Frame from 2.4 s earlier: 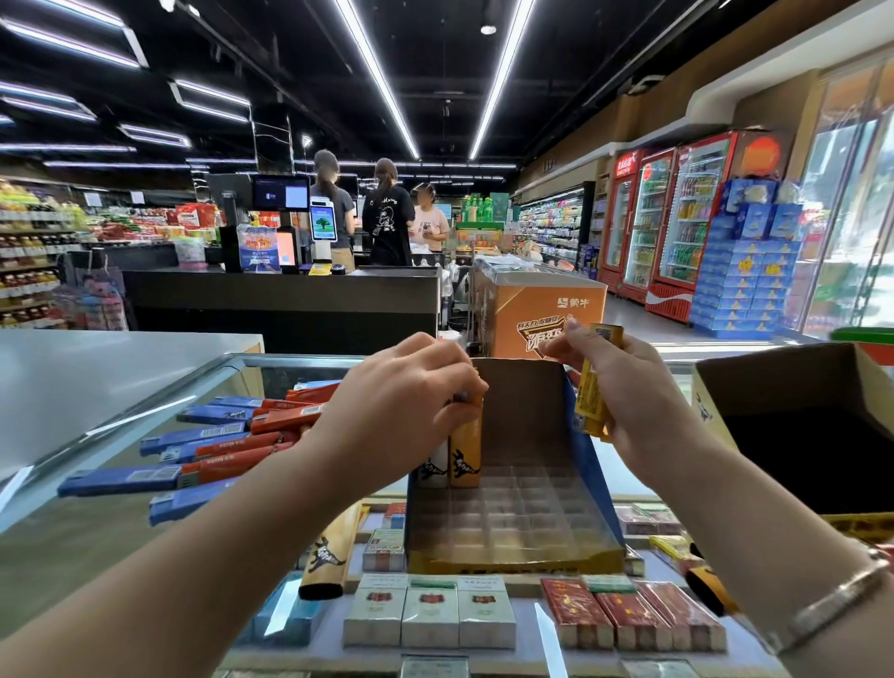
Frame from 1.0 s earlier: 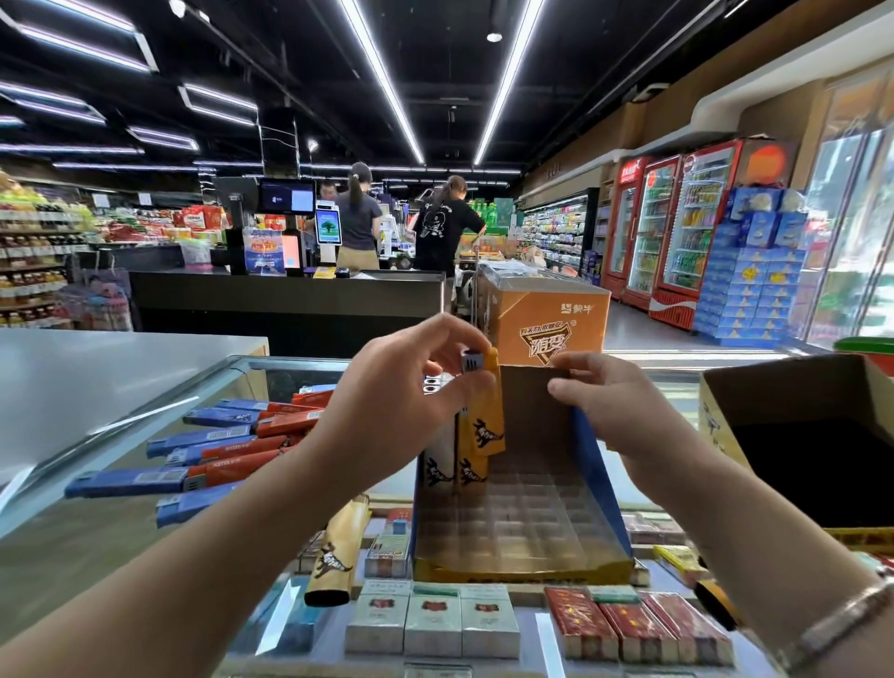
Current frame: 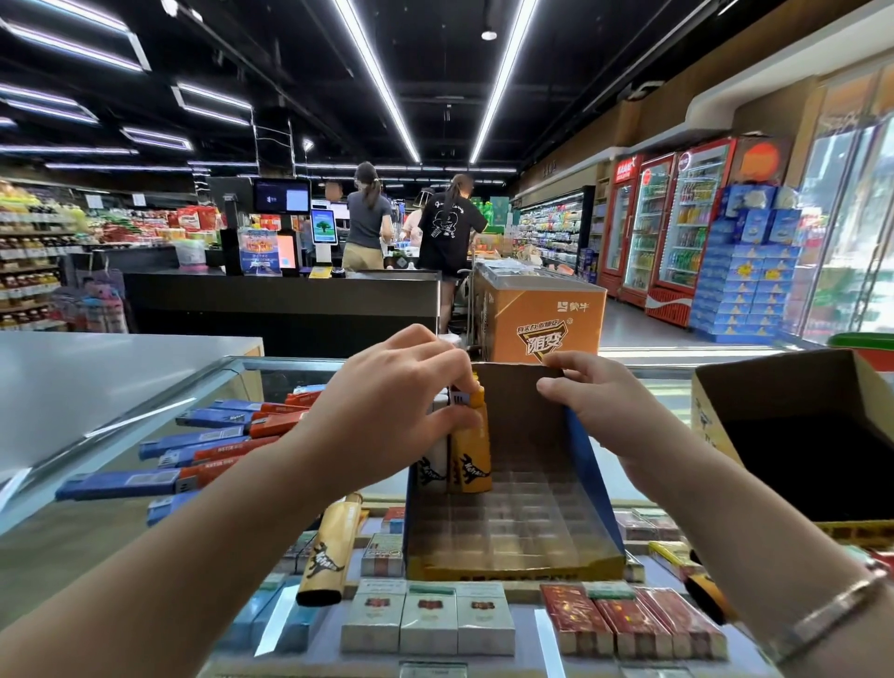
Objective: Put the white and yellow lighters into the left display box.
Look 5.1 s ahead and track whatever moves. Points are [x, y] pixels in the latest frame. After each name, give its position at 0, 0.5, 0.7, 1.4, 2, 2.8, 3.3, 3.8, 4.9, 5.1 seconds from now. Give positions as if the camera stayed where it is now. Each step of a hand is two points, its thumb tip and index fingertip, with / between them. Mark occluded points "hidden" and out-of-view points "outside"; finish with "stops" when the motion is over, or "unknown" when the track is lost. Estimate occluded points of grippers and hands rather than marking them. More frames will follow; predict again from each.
yellow lighter: hidden hidden hidden [639, 448] [639, 448] [639, 448] [619, 433] [604, 422] [482, 352] [479, 365]
yellow lighter: hidden hidden hidden [704, 522] [653, 476] [666, 521] [605, 418] [636, 449] [565, 380] [577, 377]
yellow lighter: [712, 596] [712, 596] [712, 596] [712, 596] [712, 596] [696, 560] [671, 504] [654, 465] [575, 417] [587, 413]
left hand: [480, 424]/[469, 398] [481, 445]/[479, 414] [483, 437]/[480, 418] [498, 463]/[514, 393] [503, 462]/[515, 391] [502, 458]/[511, 391] [500, 461]/[515, 391] [499, 461]/[515, 389] [456, 342]/[474, 310] [450, 340]/[476, 310]
right hand: [536, 372]/[535, 347] [536, 375]/[534, 350] [533, 376]/[532, 352] [621, 435]/[643, 438] [642, 508]/[644, 490] [658, 584]/[644, 537] [604, 435]/[603, 408] [597, 458]/[600, 430] [514, 364]/[510, 366] [522, 357]/[530, 358]

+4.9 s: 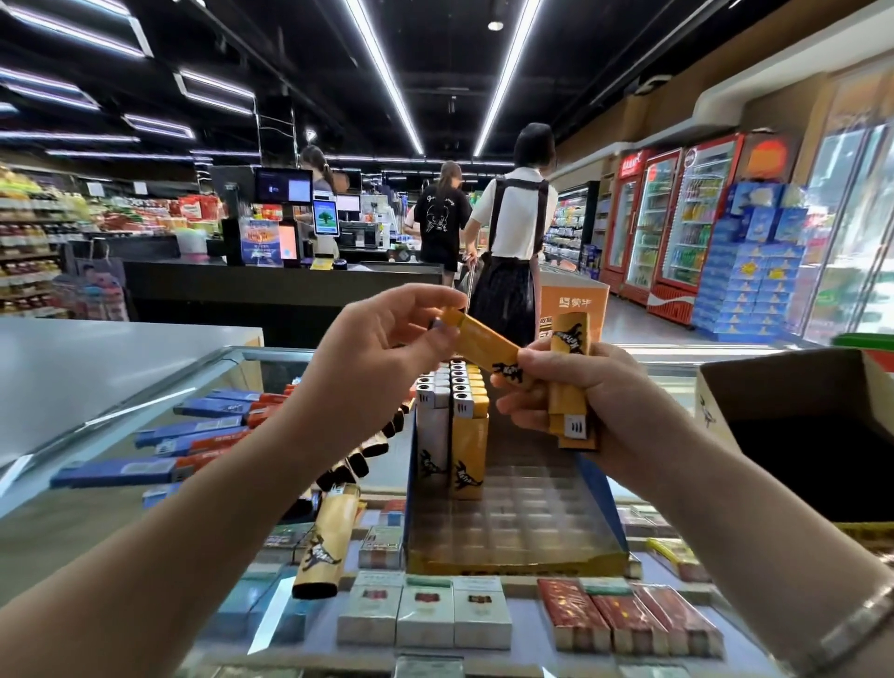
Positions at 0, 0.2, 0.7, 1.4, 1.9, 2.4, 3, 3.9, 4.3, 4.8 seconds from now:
yellow lighter: [485, 345] [481, 358] [473, 449] [473, 454] [471, 463] [470, 466] [470, 466] hidden hidden hidden
yellow lighter: [568, 375] [581, 373] [578, 377] [573, 383] [566, 382] [537, 394] [495, 377] [474, 463] [472, 475] [471, 479]
yellow lighter: [578, 412] [591, 409] [593, 411] [588, 414] [583, 412] [567, 457] [584, 380] [590, 388] [586, 390] [568, 382]
left hand: [458, 335]/[476, 301] [452, 332]/[479, 301] [487, 407]/[513, 389] [485, 411]/[505, 404] [504, 416]/[492, 416] [513, 395]/[530, 370] [519, 396]/[516, 368] [514, 435]/[514, 411] [502, 453]/[507, 426] [545, 440]/[532, 369]
right hand: [517, 358]/[512, 360] [525, 351]/[533, 352] [526, 363]/[534, 361] [519, 367]/[526, 366] [508, 372]/[521, 369] [475, 432]/[490, 406] [535, 329]/[527, 355] [542, 324]/[540, 360] [537, 328]/[534, 364] [549, 305]/[528, 360]

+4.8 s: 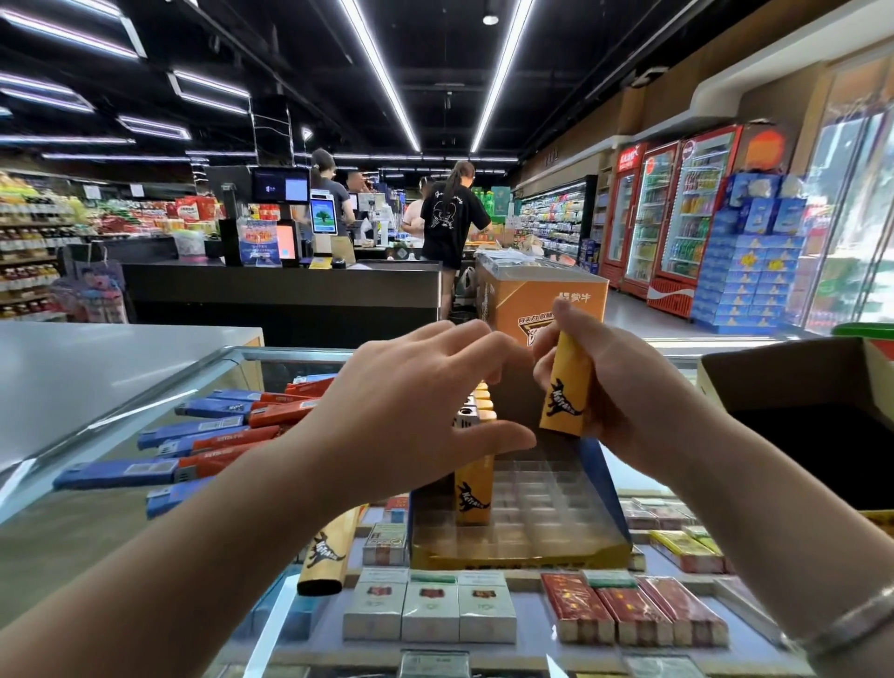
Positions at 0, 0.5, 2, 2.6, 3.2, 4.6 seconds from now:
yellow lighter: [568, 375] [541, 371] [491, 457] [488, 473] stops
left hand: [547, 433]/[532, 362] [537, 406]/[515, 346] [528, 479]/[517, 403] [535, 483]/[490, 413] [526, 472]/[523, 397] [525, 475]/[528, 397]
right hand: [548, 298]/[528, 353] [547, 333]/[492, 323] [577, 392]/[545, 342] [579, 395]/[546, 343] [631, 392]/[614, 361] [590, 410]/[578, 392]

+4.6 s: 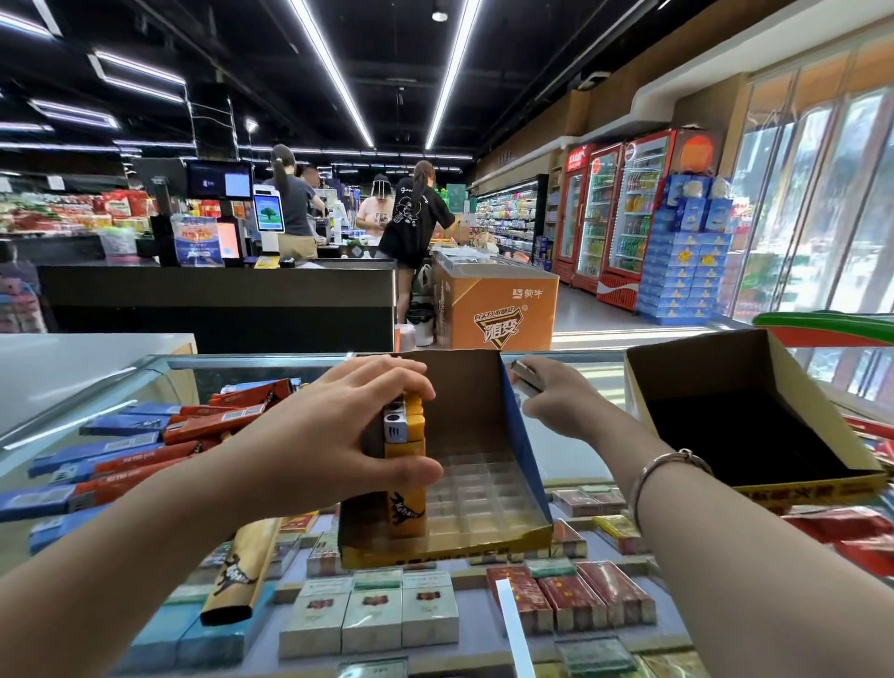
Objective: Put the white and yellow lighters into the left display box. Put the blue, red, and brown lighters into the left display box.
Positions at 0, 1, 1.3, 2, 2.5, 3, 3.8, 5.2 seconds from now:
white lighter: [527, 377] [505, 305] [426, 365] [379, 369] [355, 398] [358, 435] [354, 459] hidden
white lighter: hidden [566, 316] [484, 341] [482, 342] [488, 353] [484, 361] [468, 356] [352, 442]
white lighter: hidden [567, 351] [510, 382] [506, 384] [507, 389] [505, 396] [510, 345] [489, 357]
left hand: [444, 480]/[453, 399] [443, 419]/[444, 337] [428, 383]/[432, 326] [405, 384]/[411, 361] [379, 373]/[363, 340] [391, 420]/[381, 396] [444, 412]/[453, 346] [392, 402]/[401, 375]
right hand: [527, 406]/[515, 389] [509, 314]/[522, 293] [426, 364]/[433, 347] [426, 338]/[436, 334] [431, 348]/[443, 341] [427, 356]/[439, 348] [465, 294]/[453, 322] [463, 299]/[448, 341]

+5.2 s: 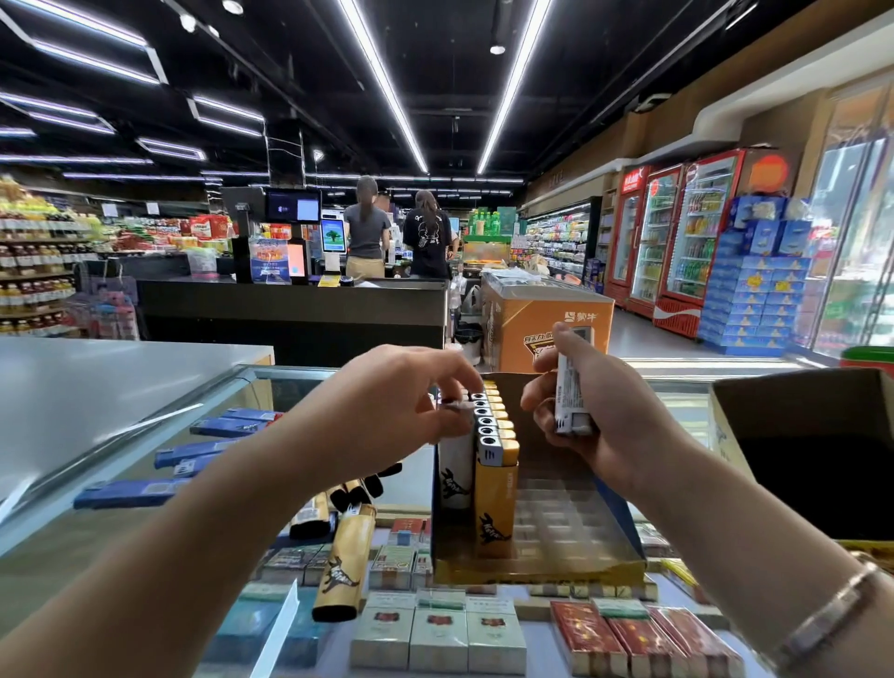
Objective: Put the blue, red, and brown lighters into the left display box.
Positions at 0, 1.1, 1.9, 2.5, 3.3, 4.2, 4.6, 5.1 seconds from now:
white lighter: [573, 383] [520, 383] [440, 371] [453, 467] [474, 485] stops
blue and yellow cardboard display box: [536, 486] [536, 486] [536, 486] [537, 486] [537, 485] [553, 480] stops
left hand: [483, 422]/[492, 397] [524, 410]/[524, 371] [443, 319]/[447, 303] [484, 436]/[502, 418] [482, 467]/[486, 359] [397, 437]/[385, 406] [374, 446]/[345, 402] [403, 474]/[392, 405]
right hand: [549, 325]/[533, 366] [519, 351]/[521, 357] [544, 372]/[539, 364] [529, 406]/[533, 369] [574, 416]/[540, 373] [586, 415]/[558, 375] stops

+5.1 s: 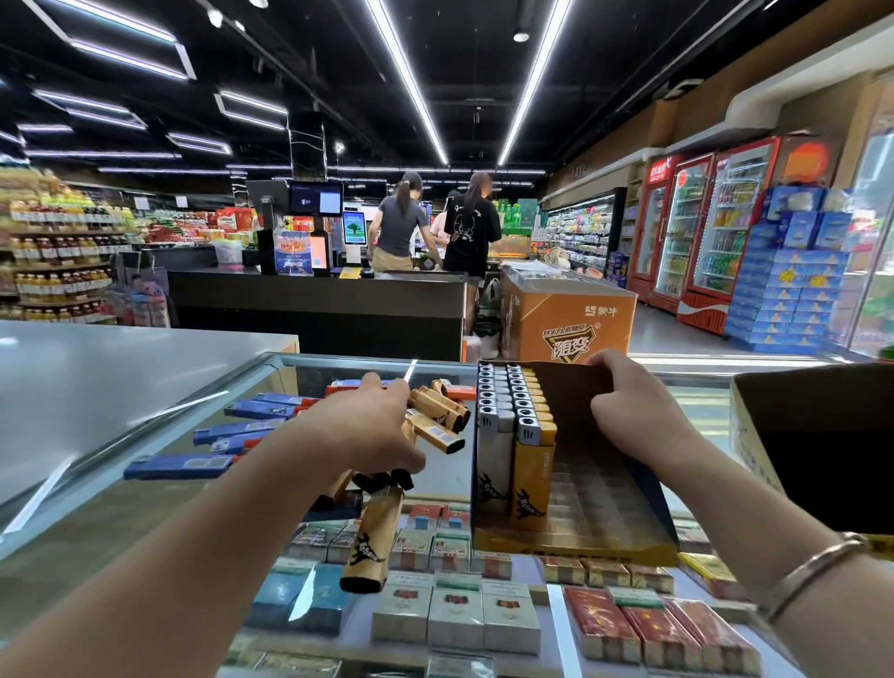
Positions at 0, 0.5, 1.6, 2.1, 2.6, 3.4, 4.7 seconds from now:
brown lighter: hidden [426, 420] [582, 328] [606, 335] [597, 400] [597, 409] [598, 417]
brown lighter: hidden [430, 433] [453, 328] [470, 369] [468, 370] [474, 363] [615, 363]
brown lighter: hidden hidden [445, 318] [470, 356] stops
left hand: [423, 458]/[413, 392] [430, 459]/[433, 401] [487, 342]/[483, 323] [501, 382]/[501, 354] [498, 384]/[497, 356] [506, 377]/[505, 350] [486, 368]/[497, 327]
right hand: [598, 403]/[578, 364] [596, 403]/[577, 363] [604, 298]/[606, 289] [620, 324]/[621, 306] [593, 376]/[570, 370] [612, 367]/[579, 356] [620, 323]/[597, 315]

